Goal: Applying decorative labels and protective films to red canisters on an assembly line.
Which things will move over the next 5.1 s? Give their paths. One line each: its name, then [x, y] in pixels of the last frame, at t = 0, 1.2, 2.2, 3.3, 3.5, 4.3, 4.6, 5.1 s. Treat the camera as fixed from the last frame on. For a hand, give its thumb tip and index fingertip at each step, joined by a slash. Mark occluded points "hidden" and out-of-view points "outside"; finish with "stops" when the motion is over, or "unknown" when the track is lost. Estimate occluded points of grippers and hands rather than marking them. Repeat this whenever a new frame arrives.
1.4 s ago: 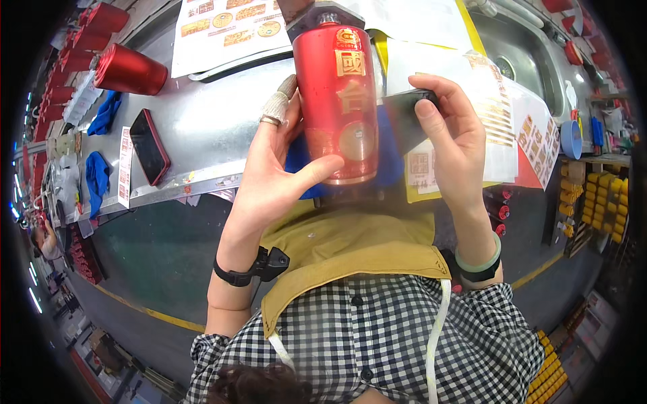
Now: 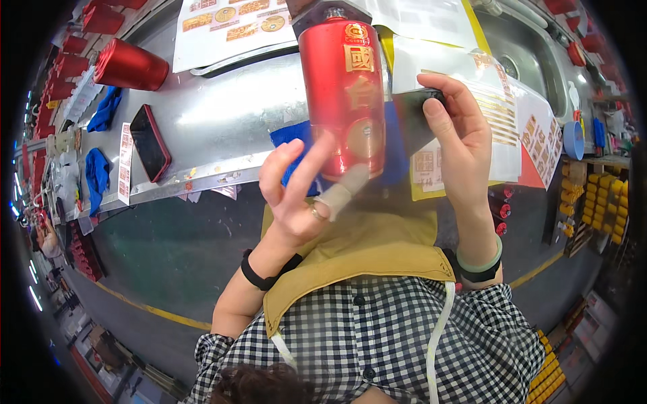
black scraper card: [416, 116] [430, 132] [408, 139] [424, 133] [409, 137] [414, 131] [414, 129] [400, 130]
left hand: [356, 180]/[353, 183] [355, 169]/[336, 134] [356, 168]/[344, 141] [349, 170]/[346, 141] [344, 168]/[345, 139] [345, 164]/[342, 131] [336, 169]/[329, 140] [342, 167]/[318, 131]
right hand: [430, 102]/[420, 80] [389, 136]/[397, 108] [366, 154]/[385, 122] [383, 136]/[396, 108] [367, 147]/[384, 120] [381, 127]/[379, 120] [376, 123]/[379, 116] [352, 137]/[382, 113]

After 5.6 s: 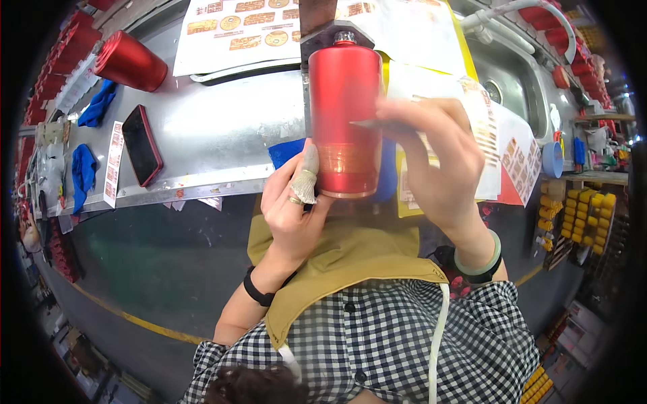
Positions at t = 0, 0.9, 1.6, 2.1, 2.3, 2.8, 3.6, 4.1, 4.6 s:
black scraper card: [380, 126] hidden [442, 103] [365, 141] [358, 169] [364, 166] [415, 165] [393, 179] [398, 178]
left hand: [330, 184]/[313, 149] [352, 193]/[311, 144] [341, 186]/[316, 139] [347, 184]/[329, 148] [340, 189]/[299, 132] [351, 202]/[315, 134] [320, 184]/[309, 160] [339, 170]/[305, 103] [344, 169]/[306, 98]
right hand: [395, 132]/[384, 106] [354, 162]/[323, 144] [438, 107]/[447, 84] [393, 155]/[385, 137] [389, 177]/[380, 160] [393, 181]/[384, 171] [419, 162]/[419, 133] [365, 190]/[378, 162] [376, 187]/[383, 160]

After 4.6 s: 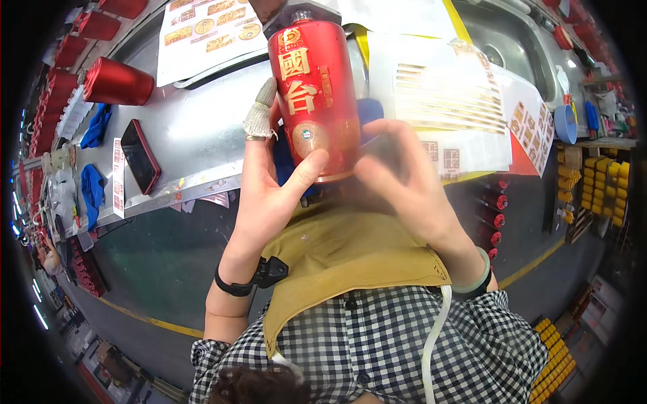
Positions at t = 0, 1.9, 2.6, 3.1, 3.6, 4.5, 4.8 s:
black scraper card: [384, 154] [376, 179] [390, 139] [401, 135] [398, 131] [407, 143] [404, 145]
left hand: [323, 151]/[276, 84] [348, 152]/[275, 72] [339, 172]/[264, 91] [334, 181]/[340, 159] [318, 162]/[275, 109] [336, 189]/[304, 146] [335, 184]/[330, 158]
right hand: [358, 166]/[368, 136] [376, 167]/[375, 149] [390, 141]/[383, 121] [396, 136]/[402, 106] [402, 126]/[403, 102] [357, 149]/[380, 122] [364, 147]/[382, 124]

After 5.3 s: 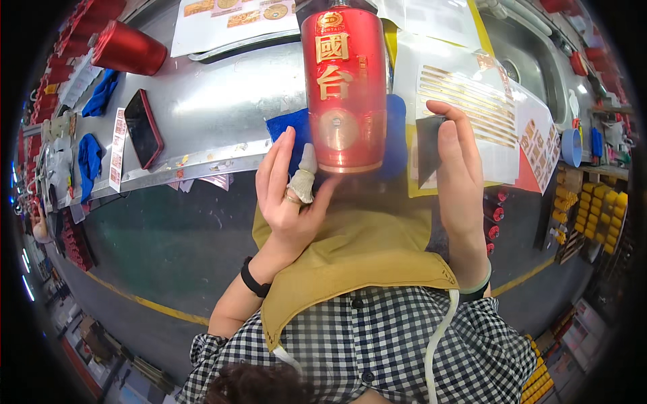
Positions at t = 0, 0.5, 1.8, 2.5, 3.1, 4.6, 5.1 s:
black scraper card: [429, 146] [409, 135] [401, 139] [401, 140] [401, 139] [411, 139] [409, 131]
left hand: [329, 175]/[312, 148] [336, 164]/[308, 112] [342, 145]/[305, 58] [340, 141]/[301, 56] unknown
right hand: [445, 120]/[426, 106] [360, 138]/[386, 104] [355, 154]/[388, 96] [355, 163]/[387, 95] [354, 163]/[387, 95] [383, 159]/[398, 101] [417, 126]/[410, 94]

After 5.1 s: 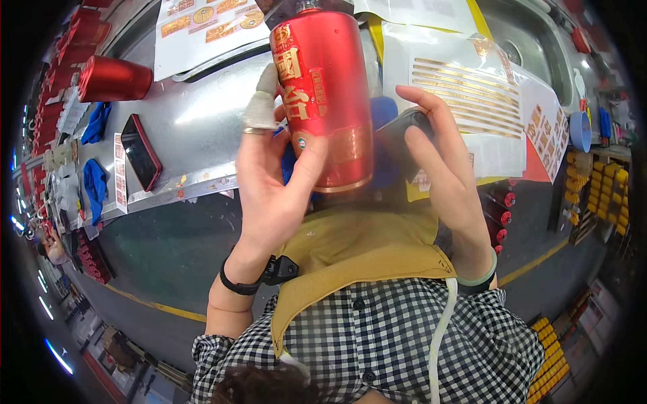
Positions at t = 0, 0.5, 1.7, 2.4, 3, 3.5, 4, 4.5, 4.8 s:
black scraper card: [401, 136] [394, 138] [336, 172] [430, 124] [403, 146] [397, 138] [403, 140] [345, 168] [333, 188]
left hand: [330, 144]/[278, 71] [333, 136]/[279, 72] [345, 172]/[293, 128] [334, 165]/[338, 162] [333, 172]/[320, 161] [318, 226]/[307, 168] [328, 209]/[305, 159] [335, 172]/[281, 162] [332, 168]/[283, 115]
right hand: [409, 130]/[400, 94] [400, 138]/[394, 101] [382, 182]/[362, 162] [434, 129]/[442, 104] [351, 164]/[369, 126] [353, 165]/[370, 125] [350, 158]/[365, 124] [382, 182]/[367, 168] [374, 211]/[352, 194]

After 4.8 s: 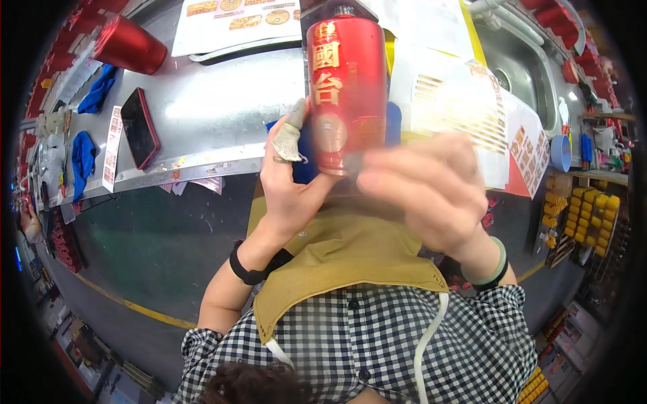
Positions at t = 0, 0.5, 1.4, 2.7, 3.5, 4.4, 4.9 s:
red bottle with gold lettering: [348, 95] [351, 95] [347, 95] [343, 96] [342, 97] [337, 84] [315, 82]
black scraper card: [352, 170] [377, 130] [420, 63] [366, 89] [338, 206] hidden hidden
left hand: [338, 163]/[303, 105] [345, 156]/[300, 101] [355, 171]/[324, 112] [352, 170]/[309, 107] [338, 167]/[296, 105] [345, 161]/[291, 84] [327, 152]/[285, 84]
right hand: [384, 195]/[372, 173] [346, 198]/[325, 184] [422, 68]/[419, 54] [397, 106]/[392, 91] [372, 210]/[358, 205] [362, 177]/[361, 176] [318, 182]/[327, 178]

